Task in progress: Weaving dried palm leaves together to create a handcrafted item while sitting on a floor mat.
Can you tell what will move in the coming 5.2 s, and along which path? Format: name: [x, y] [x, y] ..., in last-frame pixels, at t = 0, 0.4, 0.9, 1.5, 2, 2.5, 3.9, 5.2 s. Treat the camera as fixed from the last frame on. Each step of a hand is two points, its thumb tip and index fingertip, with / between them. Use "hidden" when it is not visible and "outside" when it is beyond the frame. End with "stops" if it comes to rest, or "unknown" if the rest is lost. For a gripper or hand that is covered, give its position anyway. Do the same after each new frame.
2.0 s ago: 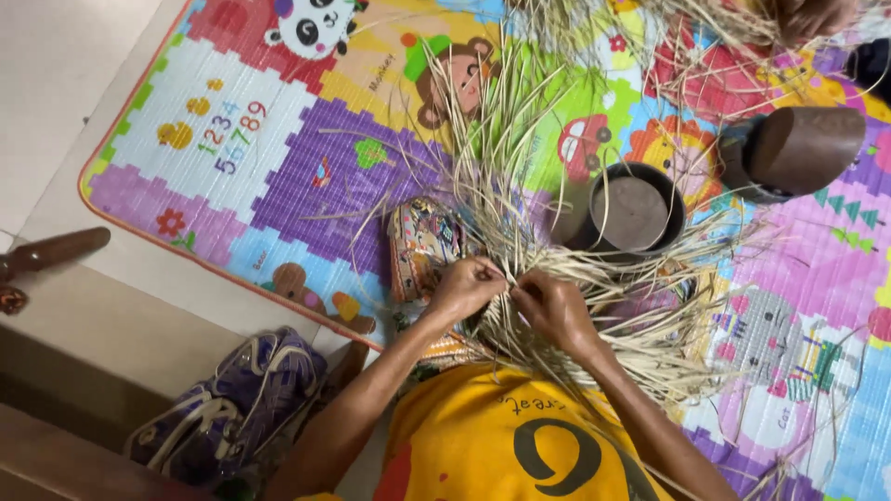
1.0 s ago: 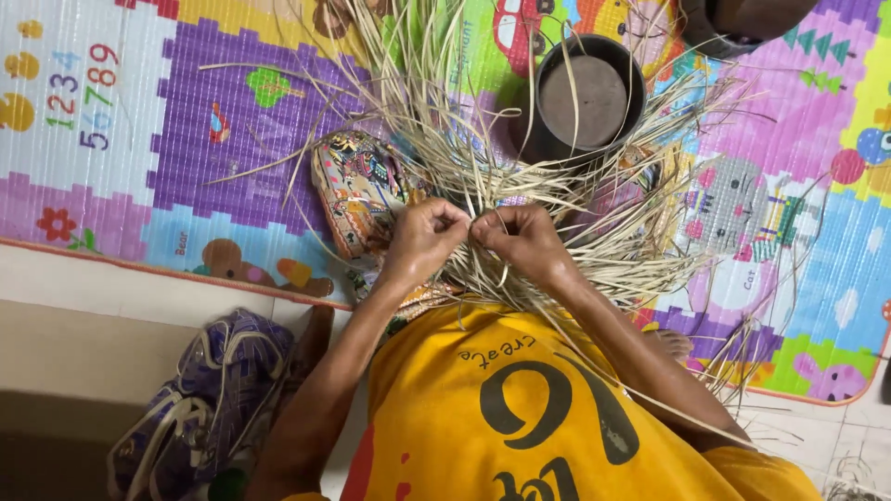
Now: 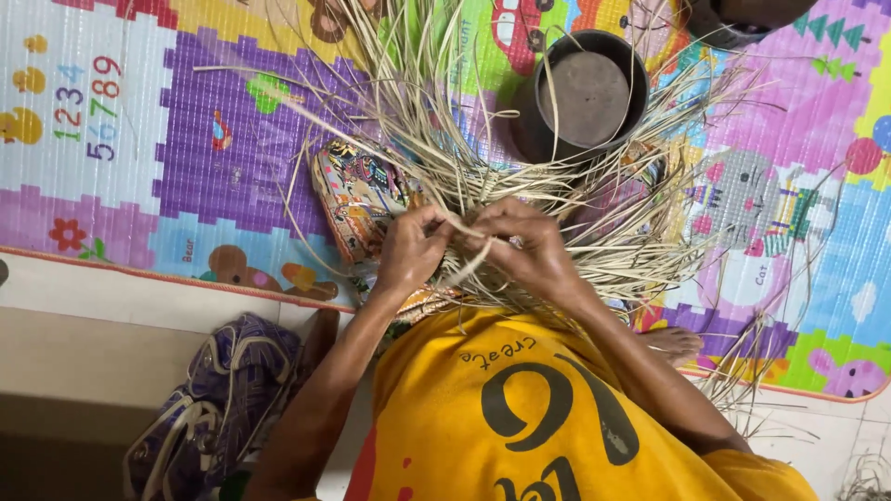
left hand: [458, 224]/[456, 228] [463, 227]/[459, 234] [464, 220]/[459, 222] [462, 212]/[462, 223] [471, 218]/[469, 226] [469, 222]/[466, 223] [471, 210]/[463, 222] [459, 198]/[453, 221]
right hand: [473, 243]/[471, 231] [481, 257]/[487, 267] [496, 185]/[499, 181] [493, 234]/[503, 221] [487, 258]/[489, 260] [479, 214]/[481, 210] [484, 233]/[484, 239] [509, 210]/[519, 194]

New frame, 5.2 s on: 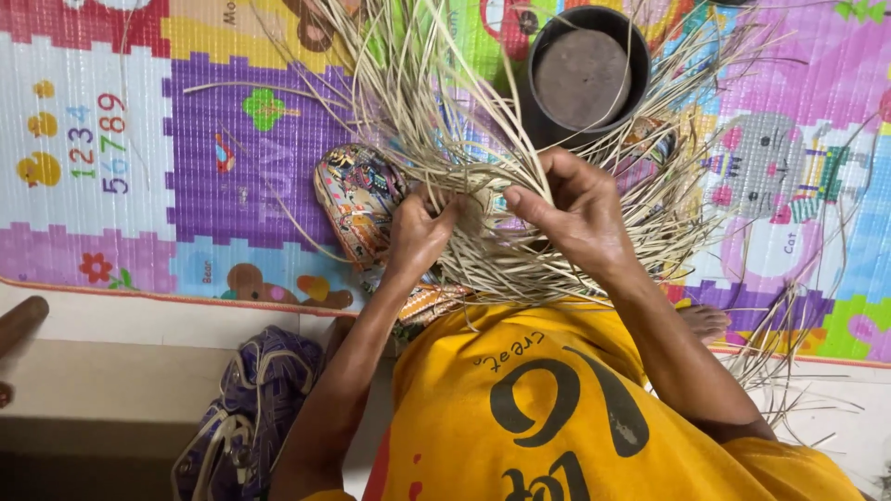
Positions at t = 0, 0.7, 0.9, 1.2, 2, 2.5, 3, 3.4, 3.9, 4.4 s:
partly woven dried palm leaf piece: [477, 206] [480, 201] [479, 196] [479, 196] [478, 194] [492, 199] [472, 210] [468, 211] [462, 212] [460, 212]
left hand: [456, 193]/[452, 217] [466, 196]/[452, 222] [487, 209]/[478, 217] [470, 195]/[453, 225] [457, 196]/[446, 231] [474, 197]/[467, 199] [432, 152]/[432, 153] [219, 91]/[231, 110] [430, 213]/[433, 225] [438, 208]/[436, 204]
right hand: [501, 202]/[510, 185] [472, 210]/[473, 216] [488, 184]/[495, 206] [483, 189]/[501, 175] [478, 223]/[486, 216] [584, 251]/[585, 227] [469, 266]/[490, 217] [467, 267]/[487, 217] [458, 254]/[482, 202] [454, 252]/[480, 207]

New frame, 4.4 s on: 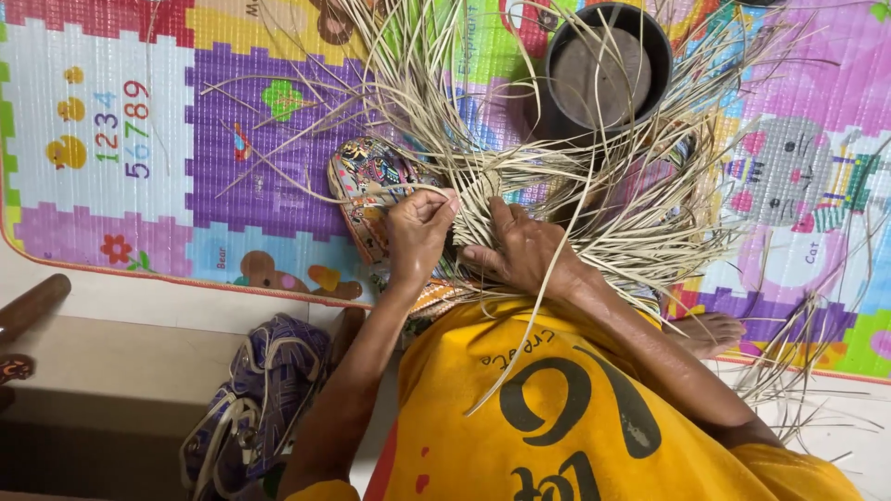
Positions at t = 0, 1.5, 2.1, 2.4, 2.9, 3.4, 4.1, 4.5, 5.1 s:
partly woven dried palm leaf piece: [476, 207] [484, 204] [485, 203] [483, 210] [485, 207] [489, 210] [480, 202] [488, 193] [492, 207]
left hand: [454, 202]/[452, 198] [463, 186]/[458, 196] [458, 189]/[459, 188] [461, 180]/[459, 181] [470, 172]/[470, 183] [473, 195]/[474, 195] [489, 208]/[483, 203] [475, 204]/[489, 196] [505, 216]/[491, 198]
right hand: [468, 247]/[496, 203] [534, 243]/[539, 241] [647, 178]/[670, 144] [448, 303]/[462, 268] [479, 306]/[487, 281] [662, 301]/[670, 233] [493, 206]/[480, 188] [486, 215]/[503, 169] [499, 22]/[514, 50]

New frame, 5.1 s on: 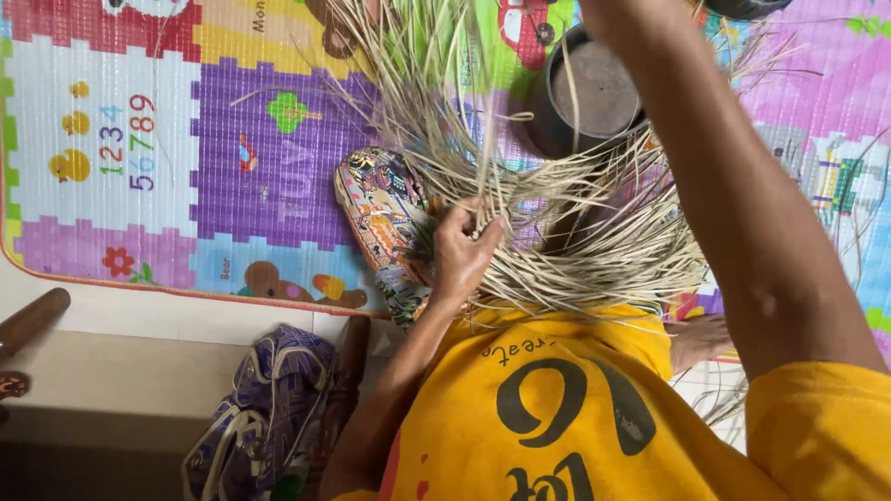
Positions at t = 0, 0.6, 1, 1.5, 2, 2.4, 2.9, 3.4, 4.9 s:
left hand: [506, 221]/[493, 204] [486, 206]/[481, 215] [481, 203]/[469, 199] [498, 193]/[488, 189] [446, 206]/[447, 222] [446, 223]/[460, 232] [442, 214]/[438, 224] [455, 219]/[444, 226] [473, 232]/[476, 235]
right hand: [498, 34]/[513, 60] [499, 208]/[485, 198] [497, 201]/[495, 196] [413, 265]/[404, 259] [490, 190]/[483, 183] [496, 211]/[480, 186] [489, 221]/[475, 187] [481, 243]/[478, 196] [506, 237]/[502, 230]

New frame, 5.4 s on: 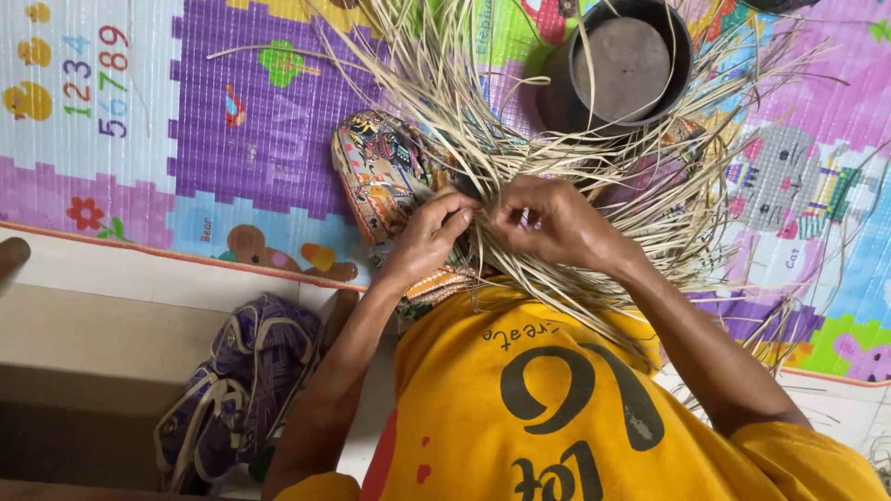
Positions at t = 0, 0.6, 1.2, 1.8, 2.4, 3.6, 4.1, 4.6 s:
partly woven dried palm leaf piece: [487, 206] [496, 206] [508, 199] [500, 199] [504, 198] [502, 201] [511, 205] [505, 201]
left hand: [469, 214]/[481, 211] [483, 215]/[487, 217] [495, 215]/[492, 213] [475, 194]/[479, 200] [490, 206]/[490, 211] [488, 204]/[486, 220] [505, 216]/[493, 218] [497, 206]/[496, 207]
right hand: [494, 229]/[498, 227] [507, 239]/[506, 233] [533, 161]/[537, 153] [508, 228]/[517, 222] [505, 193]/[504, 199] [531, 216]/[536, 215] [520, 196]/[521, 199] [497, 203]/[510, 191]

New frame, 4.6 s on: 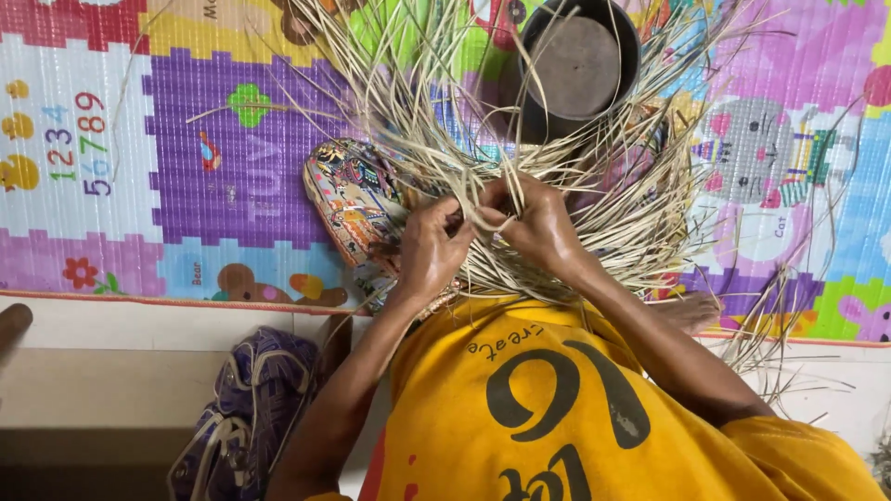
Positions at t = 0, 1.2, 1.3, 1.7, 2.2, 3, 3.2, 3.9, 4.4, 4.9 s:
left hand: [472, 217]/[472, 218] [485, 218]/[477, 226] [486, 208]/[480, 219] [473, 212]/[461, 219] [480, 204]/[468, 233] [478, 201]/[473, 205] [486, 204]/[471, 208] [460, 193]/[448, 210] [451, 187]/[448, 193] [472, 193]/[469, 180]
right hand: [470, 214]/[483, 201] [488, 198]/[502, 214] [503, 181]/[522, 200] [471, 209]/[481, 202] [484, 226]/[492, 215] [491, 216]/[491, 223] [515, 174]/[519, 183] [475, 228]/[473, 216] unknown

